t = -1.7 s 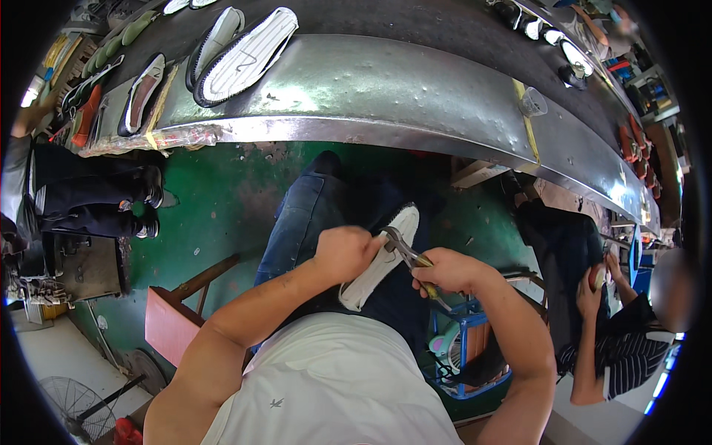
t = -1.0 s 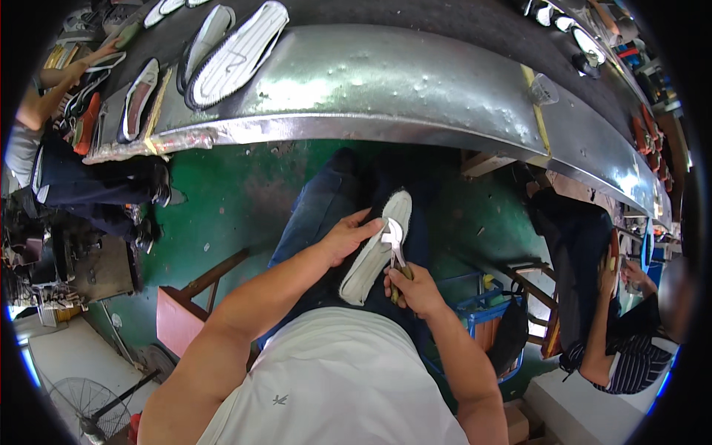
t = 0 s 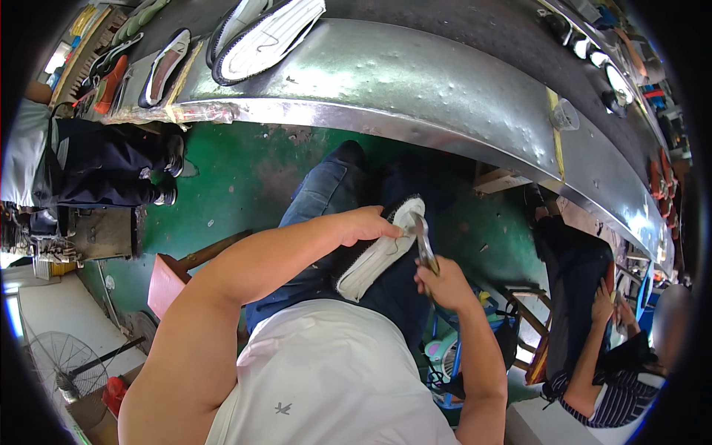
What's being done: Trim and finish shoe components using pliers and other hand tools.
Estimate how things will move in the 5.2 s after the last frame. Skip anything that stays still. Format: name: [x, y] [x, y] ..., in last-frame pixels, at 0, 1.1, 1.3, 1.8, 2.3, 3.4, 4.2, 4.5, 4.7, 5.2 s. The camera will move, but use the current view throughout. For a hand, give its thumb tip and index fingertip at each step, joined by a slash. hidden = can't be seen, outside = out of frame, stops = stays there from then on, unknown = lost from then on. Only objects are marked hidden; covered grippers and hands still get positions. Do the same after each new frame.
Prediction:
metal lasting pliers: [424, 245] [395, 263] [395, 275] [384, 305] [390, 268] [423, 262] [426, 259] [405, 215] [412, 207] [417, 171]
black shoe with white insole: [380, 249] [377, 243] [380, 249] [391, 256] [387, 246] outside stops
black shoe with white insole: [268, 41] [268, 41] [268, 41] [268, 41] [268, 41] [268, 41] [301, 101] [364, 245] [365, 243] [370, 253]
left hand: [403, 237]/[385, 216] [394, 230]/[386, 215] [389, 254]/[387, 224] [381, 269]/[378, 221] [367, 285]/[363, 224] [399, 4]/outside [310, 42]/[316, 22] [366, 213]/[369, 177] [363, 222]/[376, 179] [382, 226]/[394, 194]
right hand: [421, 269]/[423, 275] [405, 275]/[406, 266] [407, 289]/[407, 276] [400, 320]/[404, 315] [394, 290]/[402, 288] [427, 273]/[407, 281] [406, 280]/[412, 276] [368, 250]/[400, 224] [388, 241]/[399, 218] [406, 211]/[413, 197]

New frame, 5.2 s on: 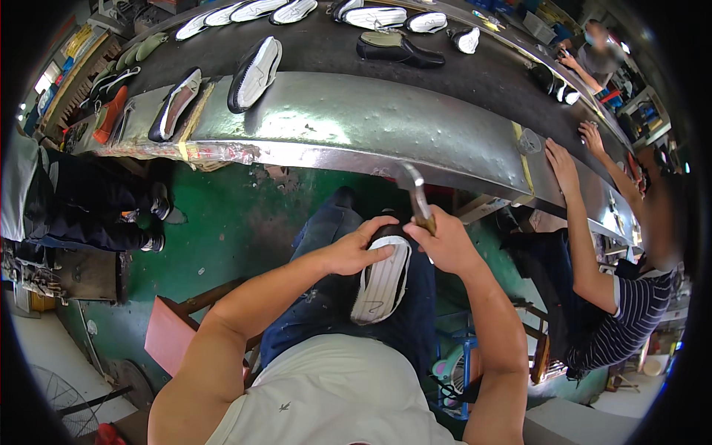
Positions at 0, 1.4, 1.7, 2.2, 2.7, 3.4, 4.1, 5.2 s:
metal lasting pliers: [418, 200] [458, 295] [434, 340] [437, 287] [420, 283] [401, 294] [394, 297] [414, 276]
black shoe with white insole: [383, 276] [392, 295] [386, 303] [387, 292] [384, 280] stops
left hand: [391, 250]/[396, 224] [396, 331]/[404, 276] [381, 341]/[393, 325] [379, 308]/[381, 261] [375, 261]/[374, 262] [376, 307]/[374, 265] [373, 267]/[377, 267] [367, 300]/[360, 264]
right hand: [412, 233]/[416, 222] [419, 318]/[432, 296] [397, 323]/[417, 311] [404, 304]/[419, 287] [399, 295]/[405, 288] [420, 304]/[420, 287] [406, 318]/[411, 311] [413, 295]/[418, 298]

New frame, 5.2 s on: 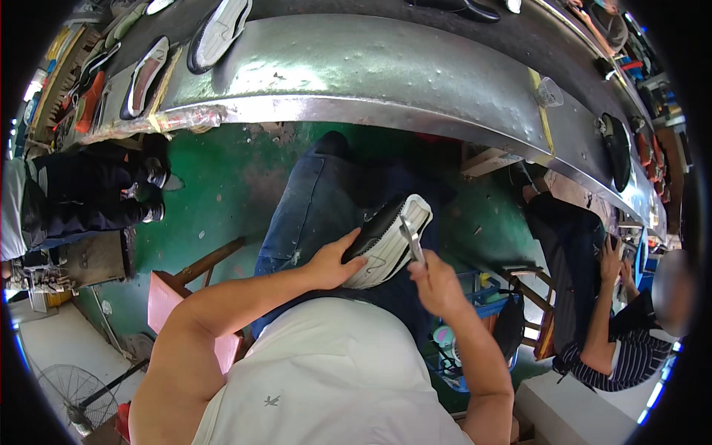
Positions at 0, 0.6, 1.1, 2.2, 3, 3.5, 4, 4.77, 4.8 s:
metal lasting pliers: [413, 241] [435, 272] [413, 252] [415, 235] [442, 219] [420, 218] [410, 267] [397, 285] [394, 286]
black shoe with white insole: [387, 241] [394, 219] [385, 239] [379, 247] [383, 249] [376, 247] [377, 247] stops
left hand: [361, 265]/[354, 224] [411, 220]/[407, 173] [374, 228]/[367, 232] [391, 219]/[388, 199] [399, 231]/[414, 218] [392, 231]/[388, 204] [394, 230]/[392, 208] [385, 249]/[383, 217] [380, 255]/[380, 219]
right hand: [411, 264]/[418, 266] [421, 296]/[422, 283] [419, 282]/[420, 262] [415, 258]/[421, 246] [445, 232]/[428, 240] [422, 233]/[417, 250] [420, 293]/[419, 281] [402, 306]/[407, 295] [403, 307]/[408, 296]

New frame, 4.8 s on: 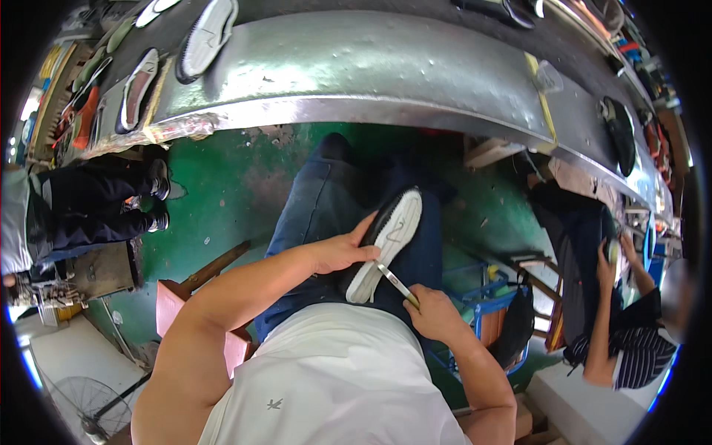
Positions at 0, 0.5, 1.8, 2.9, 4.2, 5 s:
metal lasting pliers: [396, 283] [395, 301] [430, 252] [434, 231] [431, 250] [375, 229]
black shoe with white insole: [384, 245] [393, 243] outside outside stops
black shoe with white insole: hidden hidden outside outside [369, 235] [314, 242]
left hand: [380, 252]/[379, 215] [375, 272]/[371, 226] outside outside [396, 199]/[402, 164] [331, 203]/[341, 170]
right hand: [406, 304]/[411, 292] [416, 315]/[419, 306] [433, 263]/[418, 273] [440, 220]/[423, 233] [422, 281]/[421, 268] [370, 267]/[367, 260]

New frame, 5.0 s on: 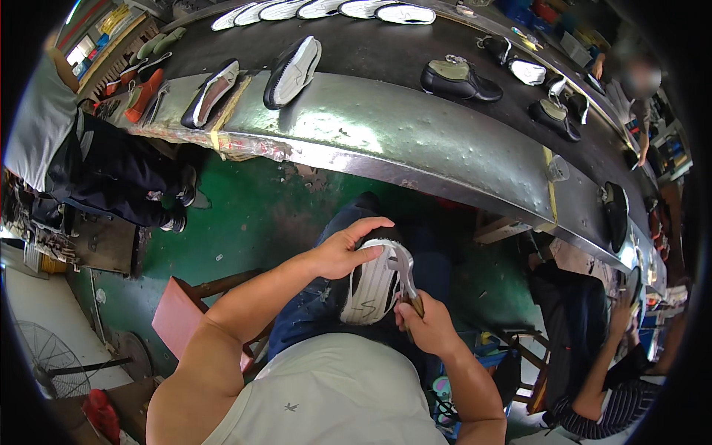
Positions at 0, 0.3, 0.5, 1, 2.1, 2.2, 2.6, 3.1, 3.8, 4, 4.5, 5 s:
metal lasting pliers: [407, 280] [401, 287] [407, 287] [430, 277] [427, 299] [430, 304] [434, 286] [437, 304] [427, 303] [428, 297] [425, 285] [427, 290]
black shoe with white insole: [373, 278] [374, 278] [374, 279] [392, 281] [412, 284] [415, 285] [411, 286] [413, 283] [409, 280] [414, 282] [404, 287] [411, 274]
left hand: [379, 252]/[391, 228] [376, 256]/[388, 230] [384, 250]/[390, 227] [379, 276]/[384, 251] [394, 290]/[401, 268] [399, 298]/[413, 277] [401, 303]/[420, 286] [373, 312]/[389, 269] [395, 279]/[396, 271] [399, 276]/[395, 277] [392, 261]/[399, 272] [410, 263]/[411, 253]
right hand: [398, 311]/[395, 306] [399, 310]/[407, 292] [413, 314]/[421, 293] [410, 297]/[416, 293] [432, 320]/[441, 304] [436, 326]/[443, 313] [433, 301]/[439, 296] [427, 326]/[430, 319] [431, 330]/[434, 312] [434, 322]/[438, 301] [435, 303]/[442, 303] [428, 307]/[430, 299]

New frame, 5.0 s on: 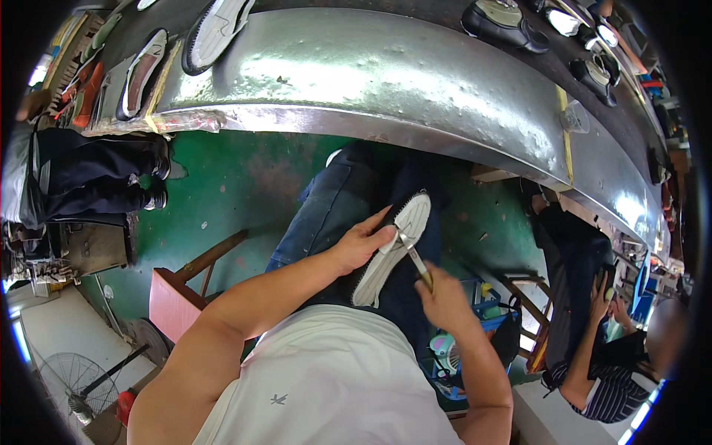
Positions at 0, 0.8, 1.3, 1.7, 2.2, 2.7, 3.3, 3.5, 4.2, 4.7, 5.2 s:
metal lasting pliers: [415, 257] [410, 243] [437, 261] [431, 227] [425, 253] [391, 281] [425, 277] [400, 280] [604, 158] [598, 160] [596, 167]
black shoe with white insole: [390, 248] [390, 248] [395, 252] [393, 252] [391, 253] [389, 255] [398, 256] [395, 257] [403, 15] outside outside
left hand: [392, 227]/[394, 210] [388, 234]/[394, 202] [394, 236]/[411, 221] [396, 240]/[405, 209] [400, 245]/[397, 216] [401, 244]/[399, 217] [387, 276]/[379, 231] [379, 285]/[370, 230] [416, 7]/outside outside outside
right hand: [416, 278]/[419, 266] [403, 263]/[396, 269] [438, 282]/[425, 285] [437, 240]/[431, 257] [423, 279]/[425, 286] [405, 306]/[410, 284] [415, 312]/[419, 305] [401, 298]/[410, 290] [598, 170]/[609, 169] [594, 169]/[605, 171] [592, 178]/[603, 177]

